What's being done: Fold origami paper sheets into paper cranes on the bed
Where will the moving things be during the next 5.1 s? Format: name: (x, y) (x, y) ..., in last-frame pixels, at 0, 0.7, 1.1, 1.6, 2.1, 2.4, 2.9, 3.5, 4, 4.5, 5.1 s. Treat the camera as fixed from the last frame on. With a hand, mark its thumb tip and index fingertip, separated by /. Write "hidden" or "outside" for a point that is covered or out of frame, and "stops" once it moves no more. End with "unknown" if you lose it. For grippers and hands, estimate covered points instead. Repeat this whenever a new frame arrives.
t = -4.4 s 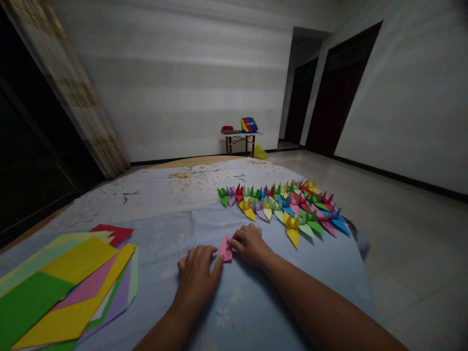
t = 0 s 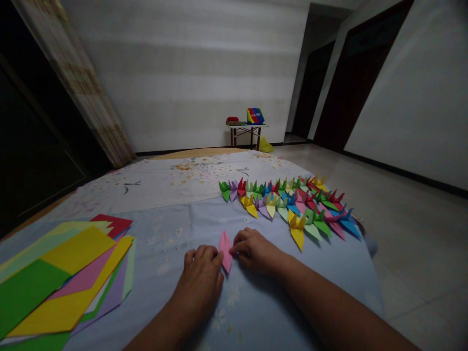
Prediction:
pink origami crane: (225, 252) (223, 247) (219, 241) (227, 244) (230, 244) (228, 246) (229, 247) (230, 250) stops
left hand: (218, 271)/(227, 261) (232, 262)/(224, 258) (226, 249)/(224, 254) (225, 249)/(230, 248) (229, 259)/(233, 250) (229, 268)/(235, 254) (230, 266)/(236, 257) (225, 255)/(224, 249) (225, 260)/(232, 253) (224, 270)/(235, 255) (224, 271)/(233, 257)
right hand: (240, 256)/(228, 256) (240, 252)/(228, 245) (242, 258)/(218, 243) (231, 243)/(228, 229) (233, 244)/(233, 236) (234, 244)/(231, 239) (235, 246)/(229, 238) (237, 252)/(232, 251) (240, 253)/(233, 250) (241, 254)/(234, 254) (243, 255)/(233, 256)

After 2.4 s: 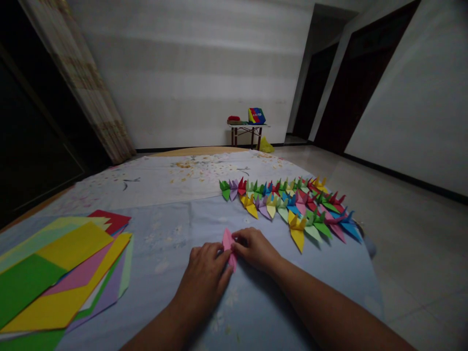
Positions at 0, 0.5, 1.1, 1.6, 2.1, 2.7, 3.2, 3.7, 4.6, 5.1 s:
left hand: (228, 268)/(235, 254) (230, 267)/(235, 257) (224, 255)/(223, 249) (225, 261)/(232, 253) (223, 270)/(234, 256) (223, 271)/(233, 257) (224, 272)/(235, 257) (223, 276)/(237, 258) (219, 252)/(222, 250) (225, 247)/(220, 237)
right hand: (234, 244)/(231, 239) (235, 246)/(229, 238) (237, 253)/(232, 251) (240, 253)/(233, 250) (241, 254)/(234, 254) (243, 256)/(232, 256) (242, 255)/(233, 256) (241, 254)/(236, 255) (234, 253)/(233, 240) (231, 248)/(228, 234)

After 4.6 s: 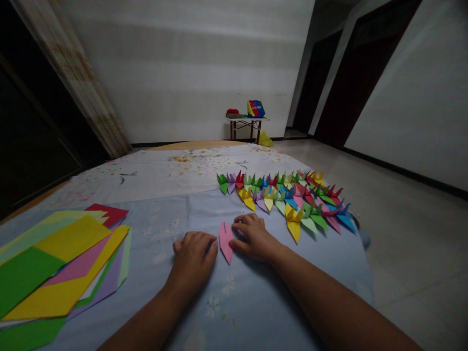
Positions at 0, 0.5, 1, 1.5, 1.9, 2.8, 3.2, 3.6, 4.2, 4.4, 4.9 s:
pink origami crane: (226, 243) (223, 234) (224, 245) (226, 253) (227, 256) (227, 257) (223, 258) (223, 260) (223, 260) stops
left hand: (215, 244)/(218, 242) (221, 239)/(216, 230) (228, 239)/(228, 238) (233, 242)/(233, 246) (231, 245)/(234, 250) (234, 247)/(233, 248) (234, 241)/(233, 241) (234, 243)/(233, 247) (234, 245)/(233, 248) (233, 241)/(234, 240) (228, 236)/(229, 241)
right hand: (230, 245)/(230, 232) (227, 240)/(224, 226) (232, 230)/(228, 225) (234, 230)/(228, 225) (236, 232)/(230, 227) (236, 233)/(233, 227) (234, 235)/(234, 233) (235, 236)/(232, 233) (236, 238)/(234, 237) (236, 236)/(235, 237) (231, 238)/(228, 237)

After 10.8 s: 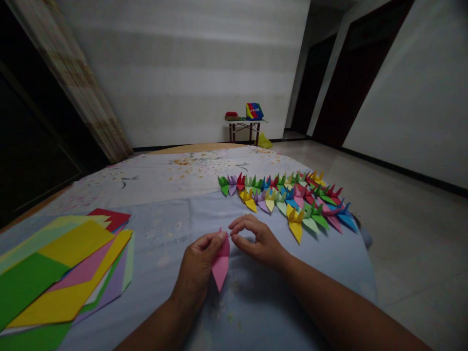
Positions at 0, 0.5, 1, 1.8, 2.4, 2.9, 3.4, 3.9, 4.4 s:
pink origami crane: (221, 261) (231, 262) (230, 264) (229, 261) (230, 262) (230, 261) (232, 248) (227, 246) (230, 242)
left hand: (226, 235)/(228, 236) (230, 239)/(231, 240) (230, 239)/(230, 240) (229, 237)/(231, 235) (230, 239)/(232, 239) (230, 237)/(231, 239) (234, 242)/(234, 234) (229, 239)/(230, 237) (234, 242)/(232, 237)
right hand: (234, 239)/(233, 239) (233, 244)/(232, 243) (232, 240)/(232, 242) (233, 233)/(234, 241) (231, 237)/(234, 242) (233, 237)/(233, 239) (237, 227)/(237, 231) (232, 232)/(232, 237) (233, 231)/(237, 236)

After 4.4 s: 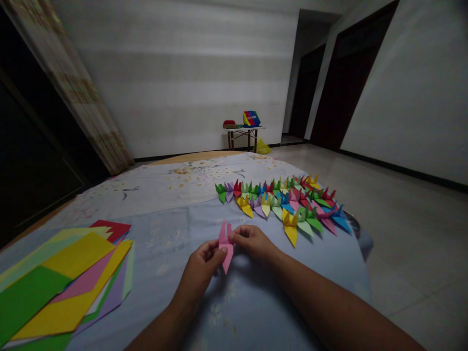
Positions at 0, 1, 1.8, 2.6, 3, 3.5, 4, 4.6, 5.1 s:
pink origami crane: (226, 248) (222, 242) (223, 238) (223, 240) (225, 237) (223, 246) (229, 249) stops
left hand: (229, 247)/(228, 243) (226, 245)/(225, 239) (223, 244)/(225, 237) (213, 238)/(216, 232) (209, 238)/(213, 235) (223, 243)/(216, 235) (227, 247)/(221, 239) (230, 246)/(235, 254) (234, 251)/(236, 263)
right hand: (228, 237)/(232, 242) (225, 247)/(225, 243) (229, 238)/(224, 234) (229, 235)/(227, 237) (232, 231)/(229, 233) (234, 230)/(229, 229) (230, 241)/(229, 228) (229, 238)/(229, 246) (231, 237)/(233, 245)

